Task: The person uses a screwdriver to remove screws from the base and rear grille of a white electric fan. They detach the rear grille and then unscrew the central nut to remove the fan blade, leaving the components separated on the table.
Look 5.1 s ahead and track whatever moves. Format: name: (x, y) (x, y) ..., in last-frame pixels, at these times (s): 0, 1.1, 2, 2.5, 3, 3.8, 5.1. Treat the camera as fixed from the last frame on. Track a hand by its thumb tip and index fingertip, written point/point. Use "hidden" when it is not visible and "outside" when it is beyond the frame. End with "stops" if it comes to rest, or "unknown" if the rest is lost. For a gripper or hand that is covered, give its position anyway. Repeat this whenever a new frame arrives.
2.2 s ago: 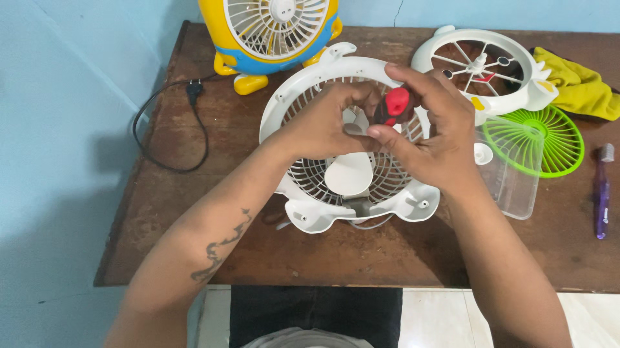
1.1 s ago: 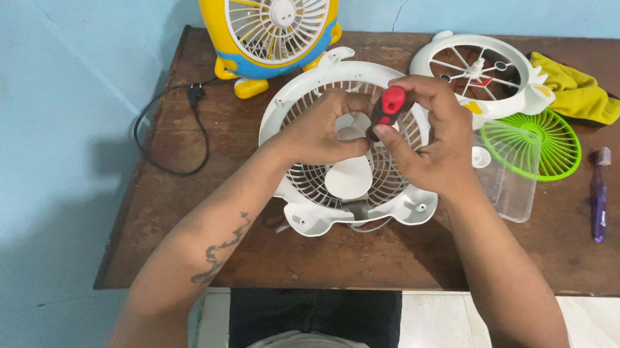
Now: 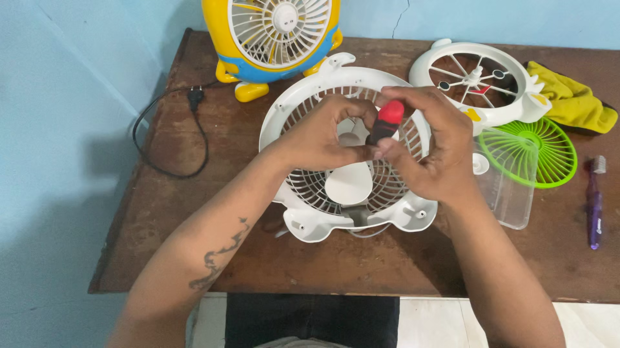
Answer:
red and black screwdriver: (385, 126) (367, 133) (398, 114) (405, 117) (395, 118) (394, 116) (403, 111)
white fan housing with grille: (347, 154) (348, 154) (351, 151) (351, 150) (356, 150) stops
left hand: (378, 156)/(371, 142) (371, 174)/(384, 137) (346, 205)/(370, 144) (349, 200)/(373, 135) (348, 194)/(379, 127) (351, 200)/(376, 139) (367, 171)/(386, 133)
right hand: (381, 142)/(396, 99) (366, 149)/(378, 120) (397, 126)/(404, 104) (399, 127)/(417, 106) (391, 128)/(406, 103) (389, 129)/(401, 105) (415, 113)/(421, 72)

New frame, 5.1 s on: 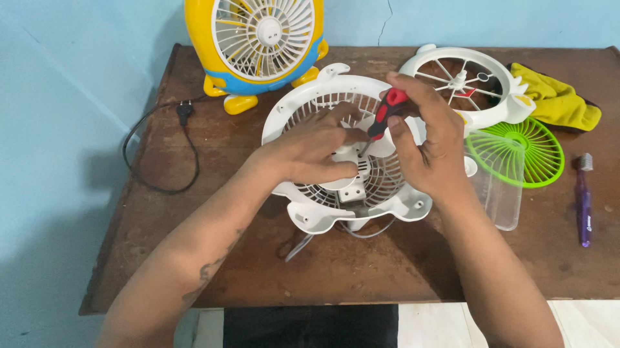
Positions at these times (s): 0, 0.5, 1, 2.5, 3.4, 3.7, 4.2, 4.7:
red and black screwdriver: (384, 116) (383, 117) (384, 116) (394, 103) (390, 105) (389, 109) (396, 107) (383, 112)
white three-blade fan propeller: (347, 147) (350, 143) (352, 142) (359, 140) stops
left hand: (354, 175)/(371, 137) (342, 188)/(357, 136) (338, 187)/(362, 122) (360, 179)/(358, 126) (386, 136)/(408, 97) (381, 138)/(381, 111) (383, 143)/(389, 112) (387, 163)/(384, 127)
right hand: (396, 117)/(398, 77) (380, 121)/(385, 88) (385, 122)/(386, 88) (399, 104)/(410, 63) (383, 120)/(396, 82) (373, 120)/(402, 81) (384, 113)/(402, 72) (381, 121)/(396, 77)

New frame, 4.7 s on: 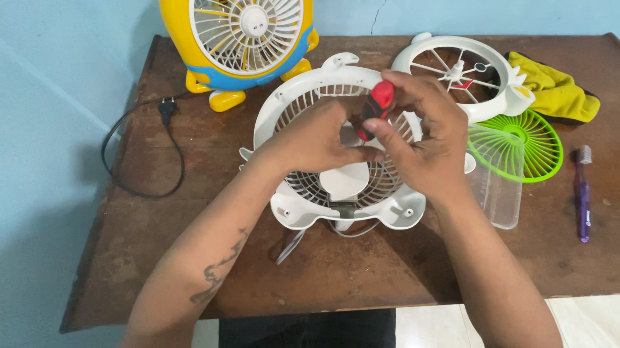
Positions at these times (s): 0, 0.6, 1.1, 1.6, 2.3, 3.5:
left hand: (380, 162)/(376, 124) (342, 195)/(351, 133) (340, 192)/(360, 127) (341, 197)/(368, 135) (349, 204)/(363, 134) (319, 155)/(326, 92)
right hand: (372, 118)/(388, 72) (373, 121)/(389, 83) (384, 111)/(389, 78) (373, 110)/(387, 81) (384, 111)/(386, 88) (370, 118)/(387, 90)

